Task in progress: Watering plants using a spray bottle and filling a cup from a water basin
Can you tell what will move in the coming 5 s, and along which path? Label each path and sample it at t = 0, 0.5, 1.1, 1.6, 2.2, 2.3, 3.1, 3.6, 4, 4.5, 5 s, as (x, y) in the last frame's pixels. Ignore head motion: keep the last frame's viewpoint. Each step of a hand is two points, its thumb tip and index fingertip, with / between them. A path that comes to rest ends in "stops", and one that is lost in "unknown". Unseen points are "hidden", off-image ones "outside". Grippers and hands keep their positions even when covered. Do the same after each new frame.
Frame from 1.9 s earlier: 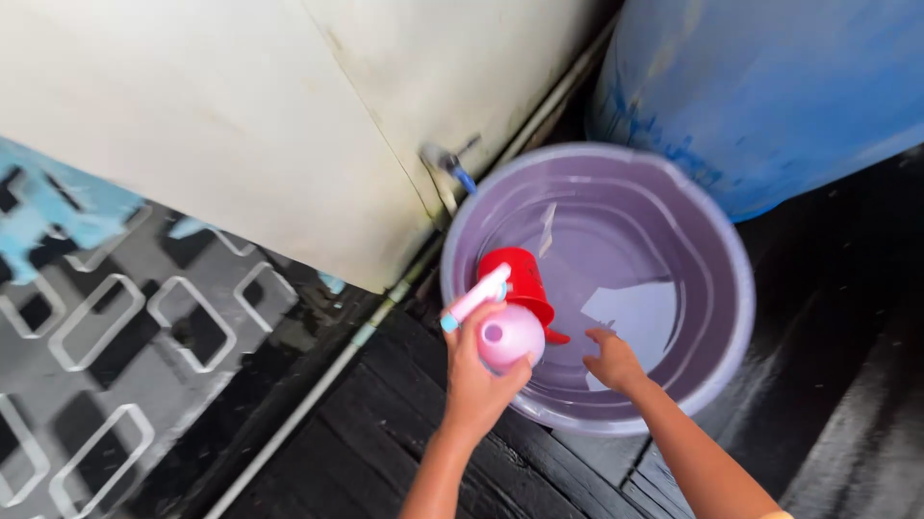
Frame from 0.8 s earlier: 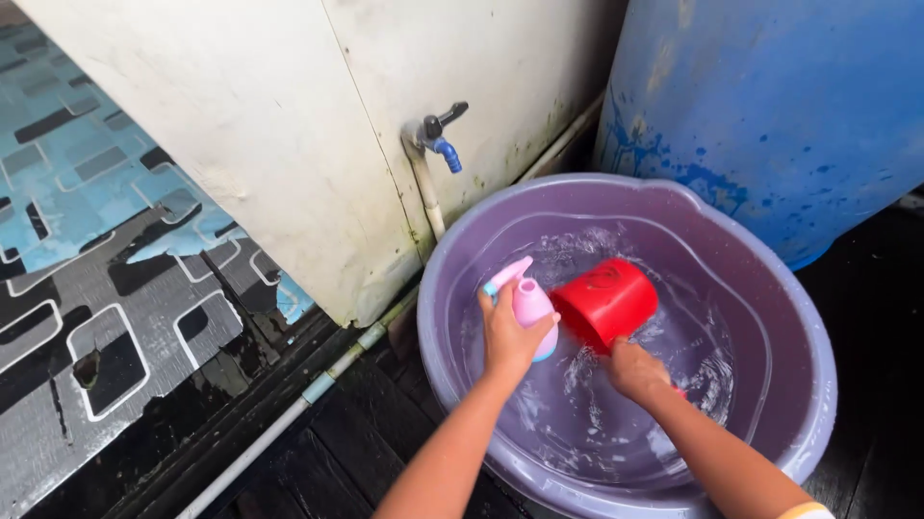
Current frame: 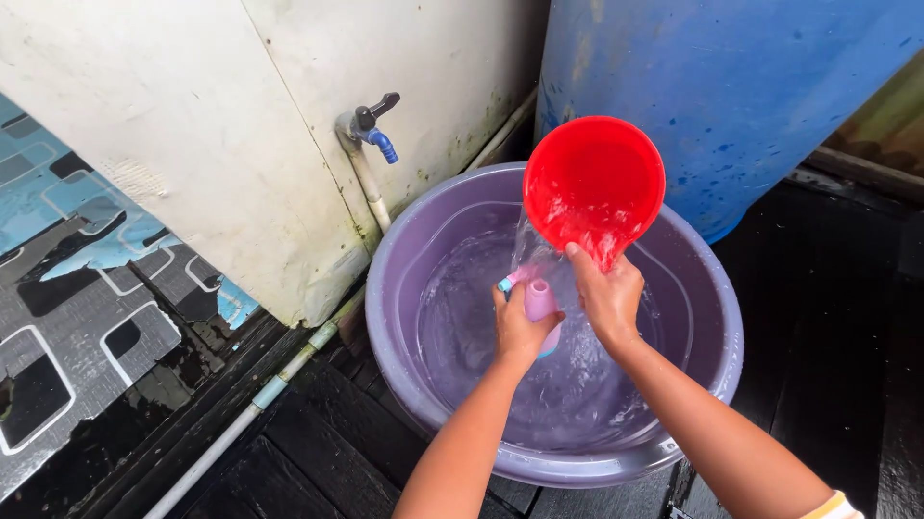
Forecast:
red plastic scoop cup: (593, 187) (601, 198) (600, 187) (603, 173) (599, 170) (599, 171) (583, 191) (570, 204) (570, 205) (577, 201) (597, 290)
pink spray bottle body: (541, 314) (541, 316) (540, 317) (539, 320) (540, 321) (539, 322) (534, 318) (530, 320) (530, 323) (526, 319) (514, 314)
left hand: (566, 319)/(531, 283) (562, 321)/(532, 286) (561, 328)/(533, 291) (558, 327)/(532, 294) (558, 325)/(532, 295) (558, 325)/(533, 295) (548, 312)/(529, 293) (541, 305)/(524, 292) (541, 305)/(524, 292) (540, 305)/(519, 290) (528, 301)/(514, 292)
right hand: (566, 247)/(582, 272) (582, 255)/(600, 280) (592, 246)/(610, 270) (595, 240)/(616, 259) (593, 238)/(615, 253) (592, 238)/(613, 252) (581, 254)/(606, 269) (570, 269)/(596, 281) (571, 268)/(600, 280) (579, 266)/(603, 279) (623, 330)/(621, 331)

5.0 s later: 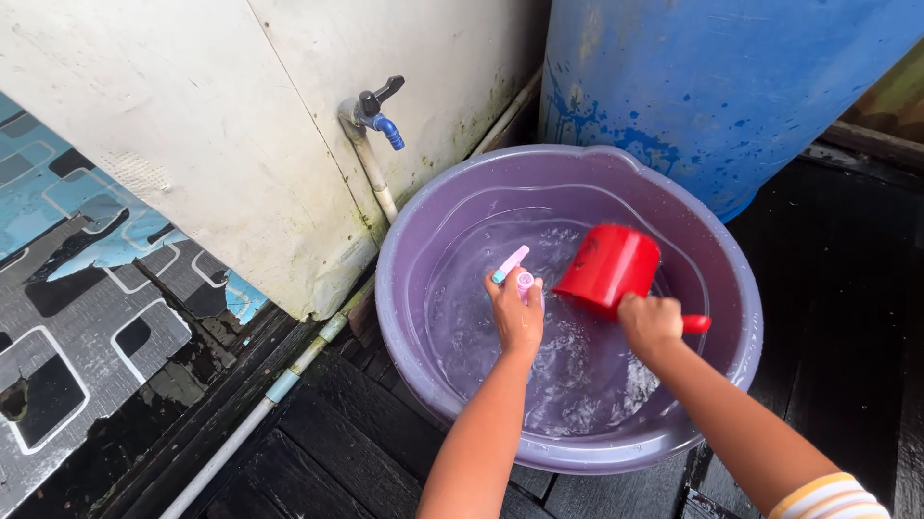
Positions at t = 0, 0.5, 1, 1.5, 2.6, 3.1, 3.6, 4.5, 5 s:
red plastic scoop cup: (609, 270) (602, 235) (590, 216) (593, 209) (649, 292) stops
pink spray bottle body: (525, 296) (523, 295) (527, 295) (528, 296) (529, 294) (699, 280) (789, 321) stops
pink and blue trigger spray head: (511, 262) (511, 263) (506, 265) (510, 266) (513, 235) (755, 149) outside outside outside
left hand: (540, 283)/(525, 273) (537, 284)/(525, 276) (538, 284)/(522, 273) (539, 285)/(526, 274) (539, 264)/(529, 252) (733, 253)/(728, 225) (829, 292)/(821, 289) (811, 287)/(828, 258) (810, 271)/(818, 285)
right hand: (635, 309)/(633, 310) (617, 277)/(640, 275) (601, 266)/(627, 257) (607, 259)/(632, 251) (553, 253)/(559, 221) (750, 164)/(739, 162) outside outside outside/(921, 157)

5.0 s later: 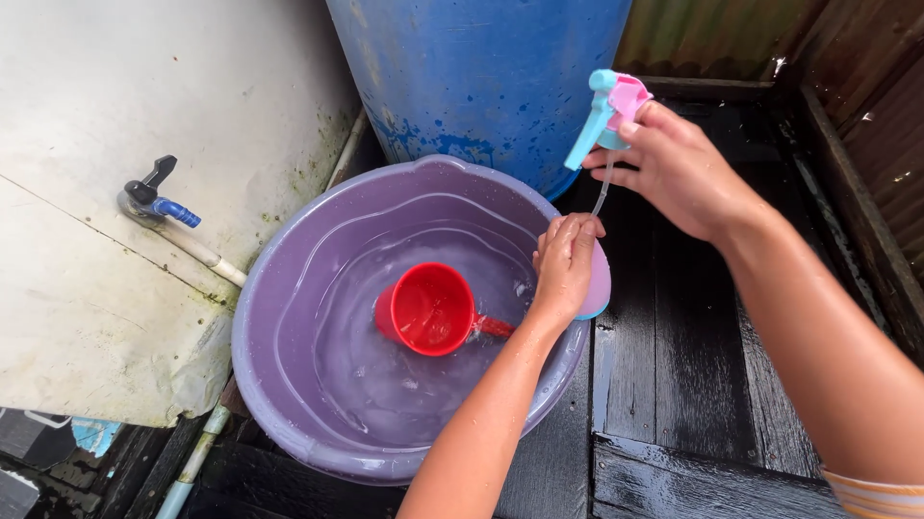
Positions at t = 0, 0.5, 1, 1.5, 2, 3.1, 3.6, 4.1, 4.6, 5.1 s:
pink and blue trigger spray head: (616, 104) (645, 82) (590, 149) (588, 206) (583, 202) (590, 202) (588, 209) (578, 207) stops
left hand: (589, 227)/(604, 234) (599, 219)/(607, 238) (624, 257)/(578, 206) (613, 255)/(542, 214) (609, 253)/(550, 209) (612, 249)/(563, 218) (605, 247)/(558, 218) (591, 246)/(550, 220) (584, 241)/(544, 220) (579, 238)/(545, 219)
right hand: (624, 122)/(603, 119) (629, 117)/(658, 122) (587, 181)/(601, 155) (585, 233)/(584, 205) (578, 233)/(581, 205) (591, 233)/(596, 229) (587, 238)/(597, 226) (569, 243)/(593, 204) (568, 237)/(580, 225) (561, 235)/(587, 213)

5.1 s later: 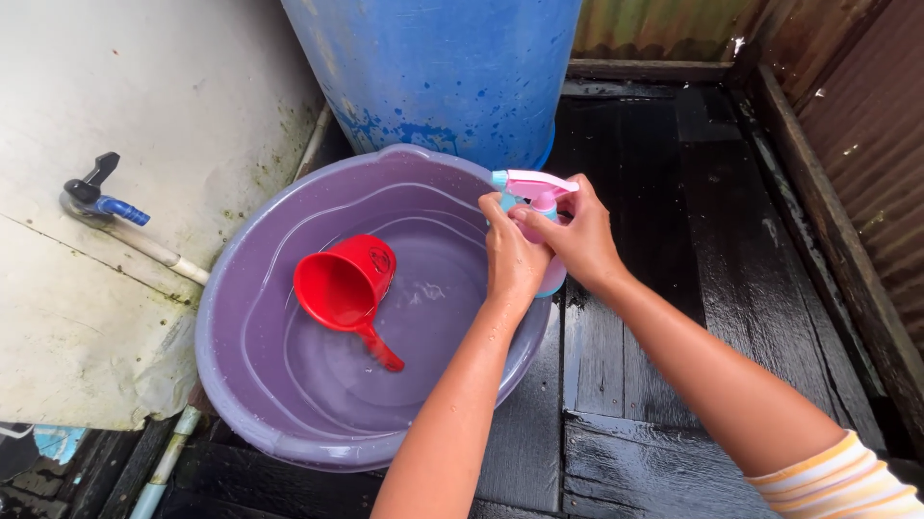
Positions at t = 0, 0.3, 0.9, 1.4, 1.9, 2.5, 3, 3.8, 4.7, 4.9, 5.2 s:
pink spray bottle body: (547, 257) (548, 257) (545, 252) (549, 250) (552, 243) (559, 208) outside hidden hidden hidden hidden
pink and blue trigger spray head: (533, 187) (528, 187) (523, 189) (535, 188) (544, 184) (571, 132) outside hidden hidden hidden hidden
left hand: (539, 217)/(506, 199) (543, 215)/(506, 199) (545, 222)/(496, 200) (549, 218)/(502, 196) (559, 224)/(510, 192) (587, 237)/(540, 191) (727, 18)/outside unknown
right hand: (521, 214)/(547, 192) (531, 211)/(549, 204) (522, 213)/(533, 204) (531, 213)/(543, 205) (537, 211)/(543, 196) (529, 165)/(537, 129) outside unknown

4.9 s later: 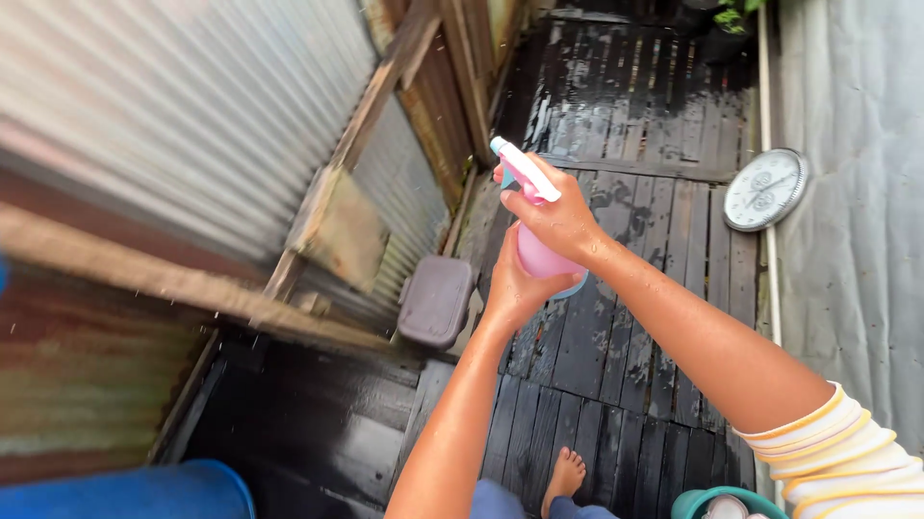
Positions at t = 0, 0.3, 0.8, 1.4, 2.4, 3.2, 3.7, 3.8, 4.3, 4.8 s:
pink spray bottle body: (549, 252) (600, 166) (675, 87) outside outside outside outside outside outside outside
pink and blue trigger spray head: (524, 170) (595, 74) outside outside outside outside outside outside outside outside
left hand: (587, 279)/(536, 220) (621, 196)/(588, 146) (685, 111)/(673, 66) (739, 7)/outside outside outside outside outside outside outside
right hand: (499, 198)/(499, 178) (570, 87)/(572, 78) outside outside outside outside outside outside outside outside

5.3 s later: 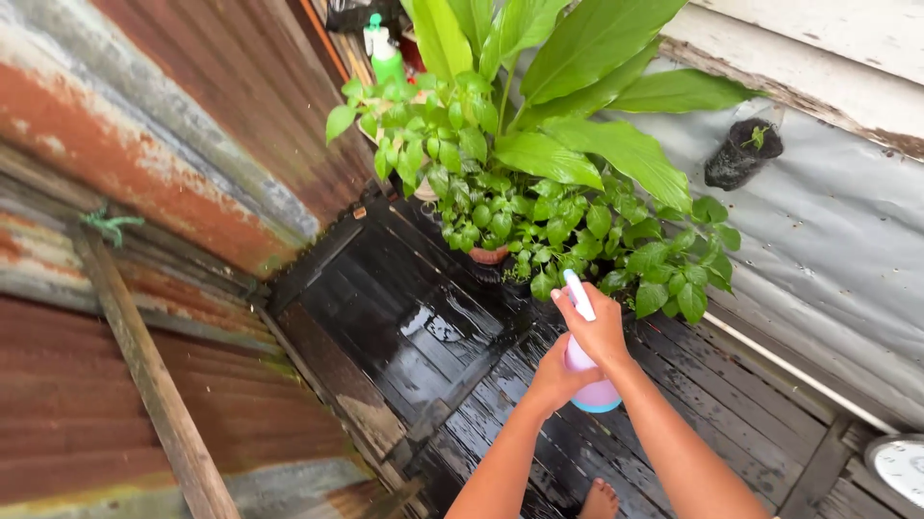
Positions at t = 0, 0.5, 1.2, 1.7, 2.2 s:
pink spray bottle body: (591, 371) (557, 365) (540, 353) (542, 359) (546, 369)
pink and blue trigger spray head: (577, 296) (553, 288) (540, 277) (544, 281) (552, 292)
left hand: (612, 373)/(585, 334) (575, 367)/(556, 330) (557, 356)/(541, 317) (559, 364)/(545, 326) (562, 375)/(551, 336)
right hand: (558, 291)/(572, 307) (536, 282)/(546, 299) (521, 268)/(534, 289) (524, 273)/(537, 293) (531, 282)/(544, 302)

